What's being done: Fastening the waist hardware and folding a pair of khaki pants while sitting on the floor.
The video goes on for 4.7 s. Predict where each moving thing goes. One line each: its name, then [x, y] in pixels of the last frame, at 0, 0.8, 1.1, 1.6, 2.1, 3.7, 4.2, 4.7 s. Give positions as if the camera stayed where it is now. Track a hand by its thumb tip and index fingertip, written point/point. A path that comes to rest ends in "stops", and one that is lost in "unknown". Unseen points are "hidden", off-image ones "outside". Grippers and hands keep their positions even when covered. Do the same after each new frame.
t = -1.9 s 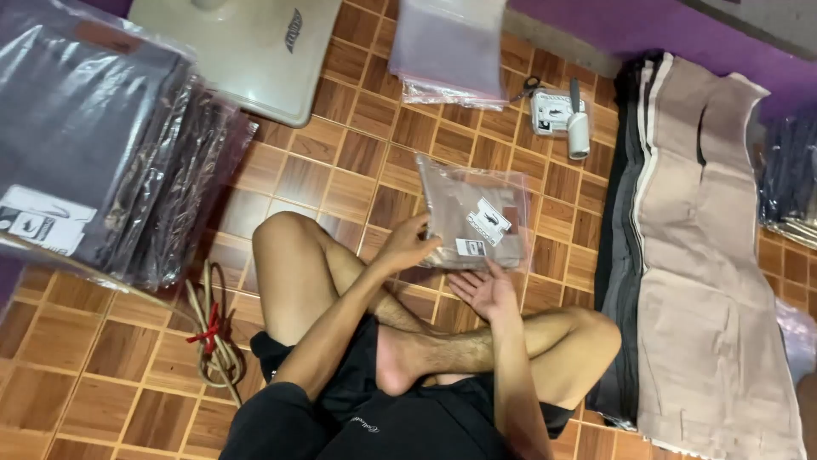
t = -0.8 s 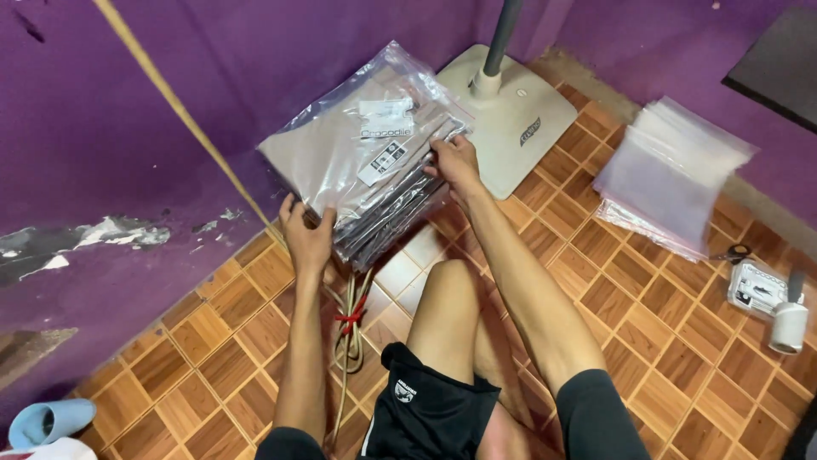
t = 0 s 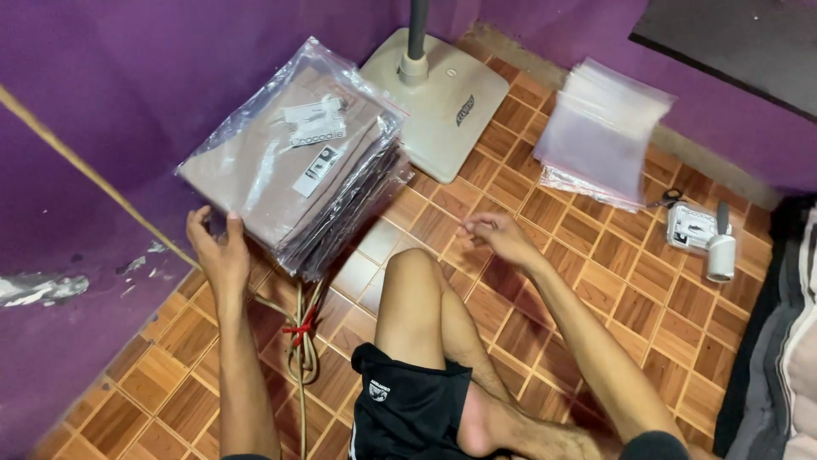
loose khaki pants: [802, 377] [802, 377] [802, 377] [802, 377] [802, 377] outside [718, 430] [638, 337]
left hand: [236, 216]/[212, 212] [739, 444]/[760, 440] outside outside outside outside [682, 387]/[687, 371] [577, 240]/[567, 218]
right hand: [467, 227]/[462, 222] outside outside outside outside [662, 413]/[667, 391] [537, 384]/[539, 388] [589, 349]/[631, 298]

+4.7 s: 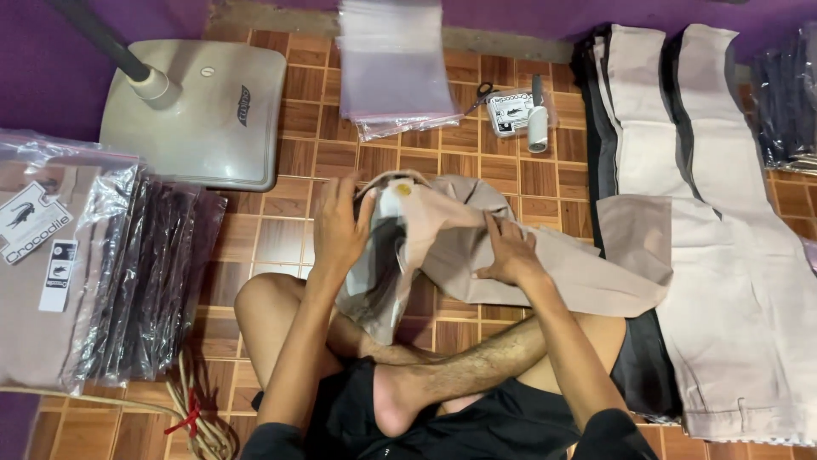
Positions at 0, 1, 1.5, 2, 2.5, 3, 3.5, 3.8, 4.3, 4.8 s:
loose khaki pants: [492, 249] [470, 223] [431, 231] [441, 235] [445, 239] [474, 253] [491, 251] [487, 251] [482, 244] [478, 244]
left hand: [378, 202]/[359, 186] [413, 263]/[406, 260] [260, 232]/[263, 220] [347, 318]/[349, 310] [339, 264]/[321, 266] [396, 253]/[393, 242] [406, 275]/[395, 261] [417, 277]/[405, 263] [408, 277]/[394, 263] [405, 266]/[403, 267]
right hand: [472, 275]/[485, 212] [468, 234]/[498, 214] [492, 273]/[516, 240] [567, 240]/[563, 226] [435, 271]/[424, 252] [507, 274]/[494, 269] [414, 279]/[407, 264] [420, 268]/[421, 251] [411, 279]/[414, 249] [411, 277]/[415, 253]

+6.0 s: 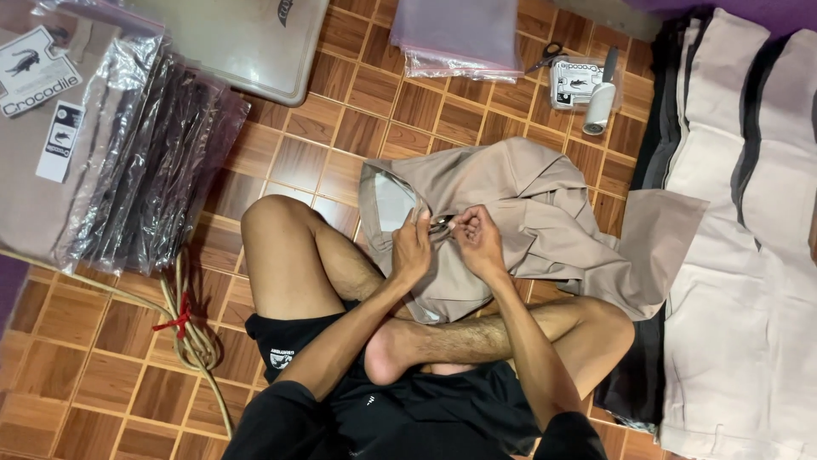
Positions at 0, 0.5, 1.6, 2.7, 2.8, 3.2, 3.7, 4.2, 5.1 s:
loose khaki pants: [517, 217] [515, 222] [524, 226] [506, 227] [506, 226] [507, 225] [504, 229] [507, 226] [514, 230]
left hand: [426, 214]/[430, 222] [452, 233]/[454, 226] [436, 235]/[440, 225] [432, 222]/[430, 239] [431, 221]/[431, 239] [439, 228]/[434, 248] [436, 221]/[441, 239] [419, 212]/[416, 208] [445, 239]/[450, 234]
right hand: [455, 225]/[463, 216] [454, 225]/[453, 212] [480, 211]/[471, 212] [441, 234]/[444, 230] [441, 235]/[442, 228] [447, 234]/[450, 232] [453, 236]/[450, 235] [450, 247]/[450, 244] [460, 226]/[456, 230]

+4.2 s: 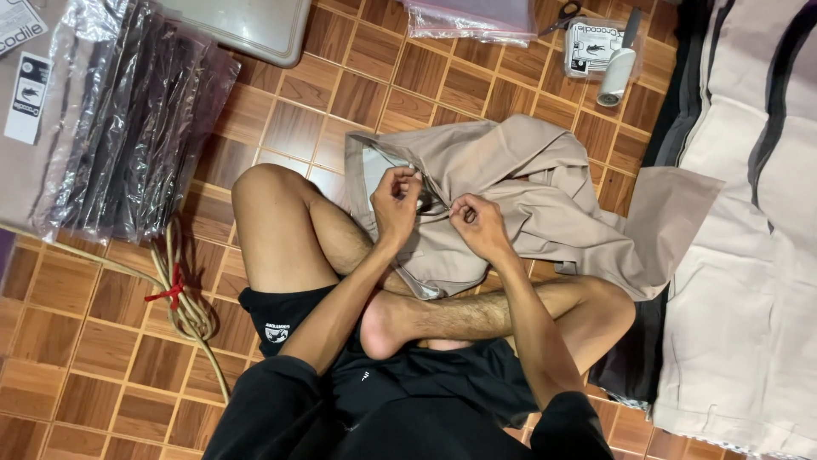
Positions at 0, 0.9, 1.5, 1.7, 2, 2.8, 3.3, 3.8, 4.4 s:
loose khaki pants: [513, 198] [520, 202] [520, 200] [519, 199] [520, 199] [517, 198] [526, 202] [538, 201] [521, 191]
left hand: [420, 181]/[417, 176] [447, 210]/[452, 205] [449, 207]/[456, 204] [454, 213]/[455, 204] [453, 210]/[453, 204] [457, 217]/[451, 210] [444, 220]/[446, 210] [453, 228]/[452, 217] [447, 213]/[448, 202]
right hand: [451, 218]/[452, 215] [463, 197]/[458, 201] [468, 193]/[461, 195] [473, 187]/[467, 189] [464, 193]/[463, 198] [459, 203]/[461, 202] [456, 209]/[458, 205] [495, 185]/[495, 180] [471, 210]/[469, 201]

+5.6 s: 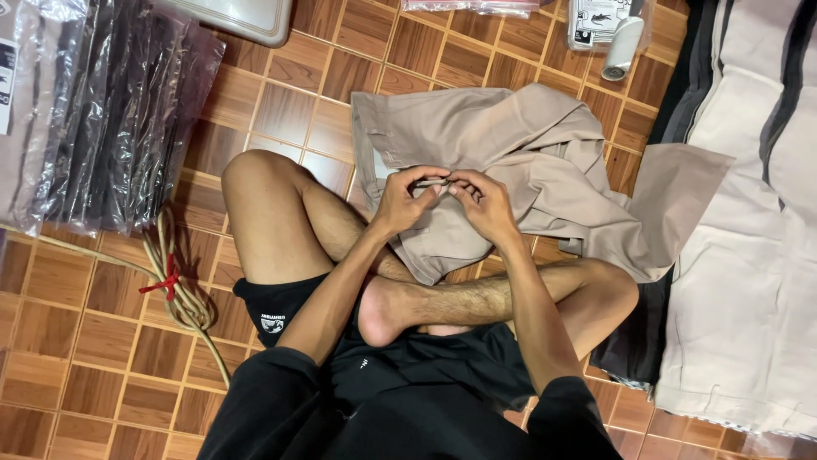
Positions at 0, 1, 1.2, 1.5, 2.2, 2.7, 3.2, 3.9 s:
left hand: [439, 190]/[451, 174] [445, 192]/[451, 183] [445, 192]/[448, 184] [445, 195]/[445, 193] [441, 198]/[441, 194] [447, 195]/[448, 184] [443, 198]/[447, 188] [450, 201]/[448, 191]

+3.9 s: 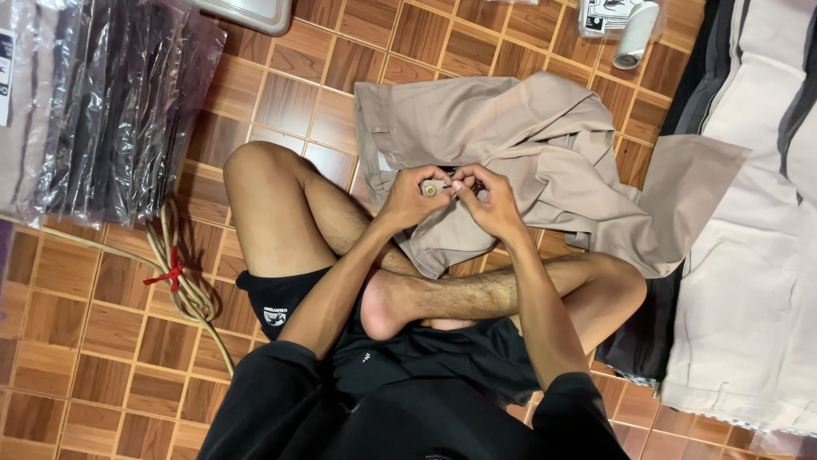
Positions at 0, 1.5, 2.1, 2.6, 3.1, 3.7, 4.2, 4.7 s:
left hand: [454, 196]/[452, 186] [450, 191]/[454, 185] [451, 190]/[455, 186] [452, 191]/[454, 188] [441, 185]/[442, 161] [439, 187]/[446, 164] [449, 167]/[448, 170] [418, 175]/[416, 178]
right hand: [454, 184]/[455, 180] [459, 183]/[461, 183] [460, 182]/[463, 183] [455, 192]/[455, 181] [470, 175]/[477, 150] [463, 164]/[458, 165] [460, 167]/[461, 167] [466, 160]/[468, 157]

